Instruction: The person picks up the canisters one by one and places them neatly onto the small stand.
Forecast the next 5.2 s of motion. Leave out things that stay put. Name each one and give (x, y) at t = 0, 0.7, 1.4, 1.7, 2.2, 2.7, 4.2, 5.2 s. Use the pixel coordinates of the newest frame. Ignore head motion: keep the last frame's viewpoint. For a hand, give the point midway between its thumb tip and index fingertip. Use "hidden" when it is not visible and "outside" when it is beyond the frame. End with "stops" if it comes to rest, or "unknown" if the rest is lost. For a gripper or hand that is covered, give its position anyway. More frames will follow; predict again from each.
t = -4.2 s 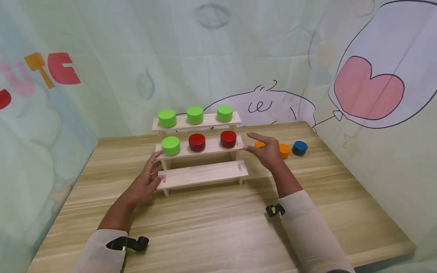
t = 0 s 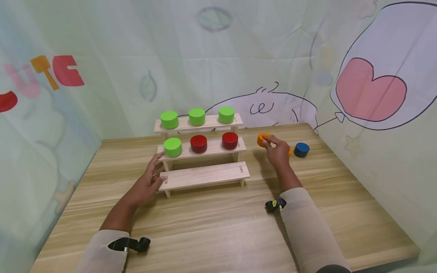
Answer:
orange round canister: (264, 140) (266, 134) (258, 124) (249, 123) (226, 128) (198, 143) (175, 174) (174, 175)
right hand: (255, 138) (257, 132) (250, 123) (242, 122) (220, 128) (193, 143) (167, 178) (175, 172)

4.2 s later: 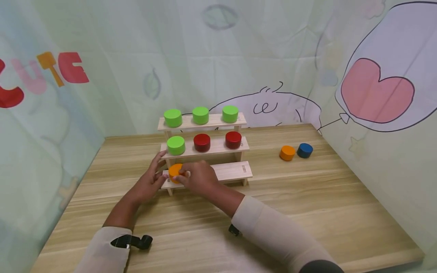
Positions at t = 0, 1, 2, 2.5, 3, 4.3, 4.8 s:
right hand: (170, 176) (178, 170) (217, 167) (239, 157) (259, 146) (273, 143) (277, 148)

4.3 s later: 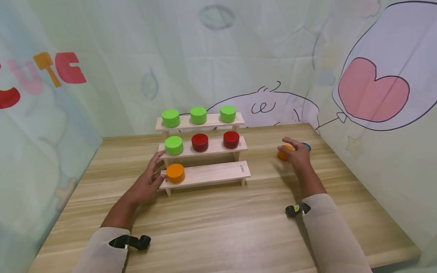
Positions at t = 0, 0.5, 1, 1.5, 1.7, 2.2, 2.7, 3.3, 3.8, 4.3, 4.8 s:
orange round canister: (285, 152) (285, 152) (285, 152) (285, 153) (285, 152) (284, 152) (285, 147) (289, 141) (291, 136) (286, 134) (277, 133)
right hand: (271, 142) (275, 147) (275, 150) (275, 152) (276, 152) (275, 151) (277, 146) (281, 140) (283, 135) (279, 133) (270, 133)

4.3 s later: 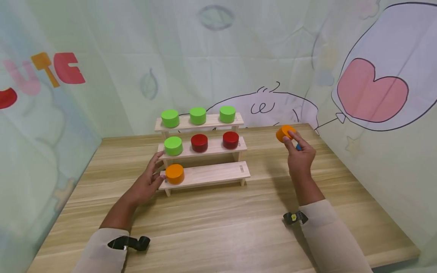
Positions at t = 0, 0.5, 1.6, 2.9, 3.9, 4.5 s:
orange round canister: (285, 134) (276, 133) (253, 132) (210, 157) (202, 168) (202, 171)
right hand: (278, 133) (270, 134) (247, 133) (202, 160) (195, 172) (195, 173)

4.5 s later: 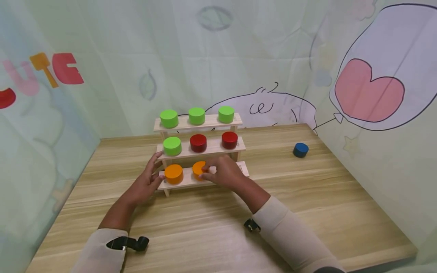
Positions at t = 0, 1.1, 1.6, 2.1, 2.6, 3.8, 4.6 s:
right hand: (194, 173) (202, 168) (223, 164) (244, 158) (262, 147) (289, 143) (290, 148)

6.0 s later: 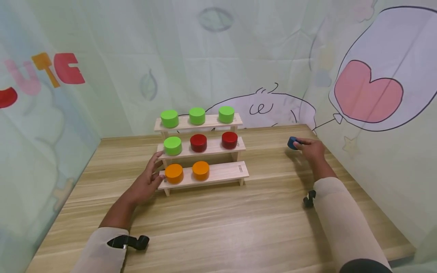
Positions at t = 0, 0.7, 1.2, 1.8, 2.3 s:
blue round canister: (294, 143) (280, 135) (269, 135) (254, 141) (242, 155)
right hand: (286, 140) (274, 134) (263, 134) (249, 141) (237, 153)

